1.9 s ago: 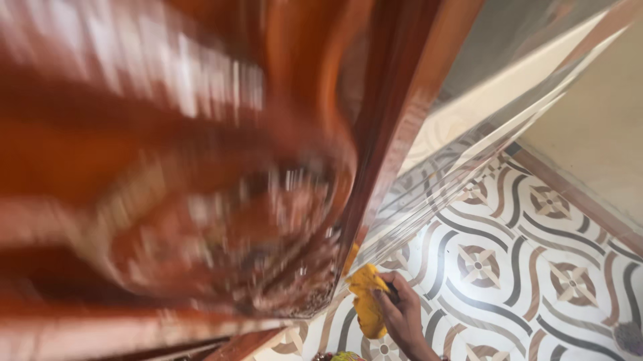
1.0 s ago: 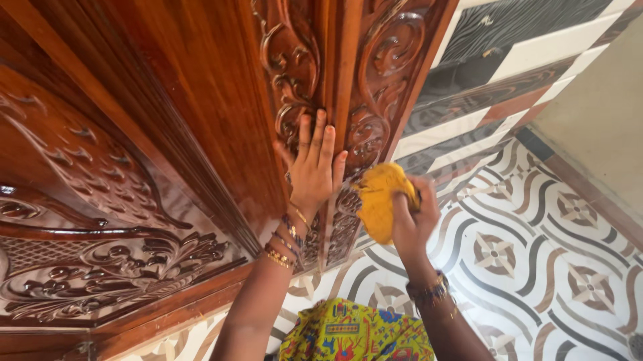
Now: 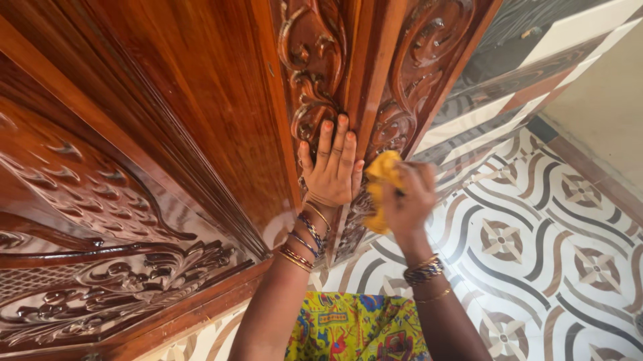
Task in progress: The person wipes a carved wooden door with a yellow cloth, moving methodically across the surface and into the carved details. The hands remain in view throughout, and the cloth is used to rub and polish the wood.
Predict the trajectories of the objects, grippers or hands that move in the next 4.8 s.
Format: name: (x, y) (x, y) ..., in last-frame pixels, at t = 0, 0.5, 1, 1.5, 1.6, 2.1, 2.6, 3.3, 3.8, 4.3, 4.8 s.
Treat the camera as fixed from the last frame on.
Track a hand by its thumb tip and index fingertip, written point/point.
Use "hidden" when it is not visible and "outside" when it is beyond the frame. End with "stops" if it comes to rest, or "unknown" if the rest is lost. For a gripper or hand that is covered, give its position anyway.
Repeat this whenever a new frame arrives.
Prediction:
yellow cloth: (382, 186) (378, 184) (372, 179) (369, 181) (370, 171) (371, 169) (369, 166) (375, 179) (372, 178) (368, 184) (368, 185)
right hand: (388, 174)/(396, 160) (386, 188)/(389, 167) (377, 177)/(383, 160) (372, 170)/(379, 159) (375, 158)/(383, 147) (373, 156)/(383, 144) (373, 157)/(382, 140) (384, 187)/(389, 159) (377, 185)/(387, 157) (371, 194)/(380, 168) (364, 193)/(374, 172)

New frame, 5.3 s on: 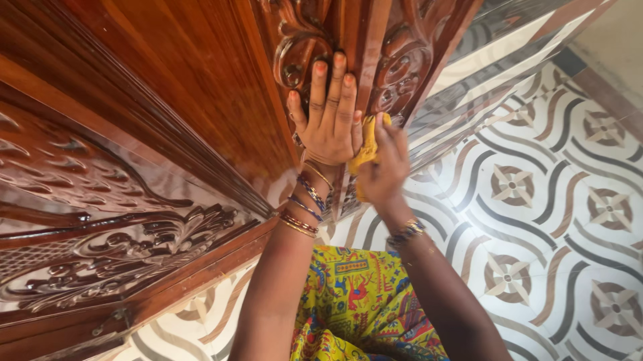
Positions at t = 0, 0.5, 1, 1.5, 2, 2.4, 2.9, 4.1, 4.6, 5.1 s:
yellow cloth: (368, 145) (377, 147) (359, 149) (349, 170) (343, 170) (348, 159) (350, 173) (356, 174) (365, 168) (369, 170)
left hand: (352, 111)/(345, 73) (350, 109)/(344, 71) (334, 100)/(327, 63) (328, 98)/(323, 60) (332, 103)/(320, 69) (328, 194)/(321, 168) (339, 206)/(329, 175) (351, 208)/(327, 177) stops
right hand: (369, 155)/(380, 125) (386, 163)/(393, 130) (362, 159)/(366, 127) (355, 166)/(353, 145) (353, 179)/(349, 157) (345, 172)/(347, 159) (355, 181)/(356, 169) (365, 180)/(360, 169) (376, 169)/(373, 164) (371, 171)/(377, 165)

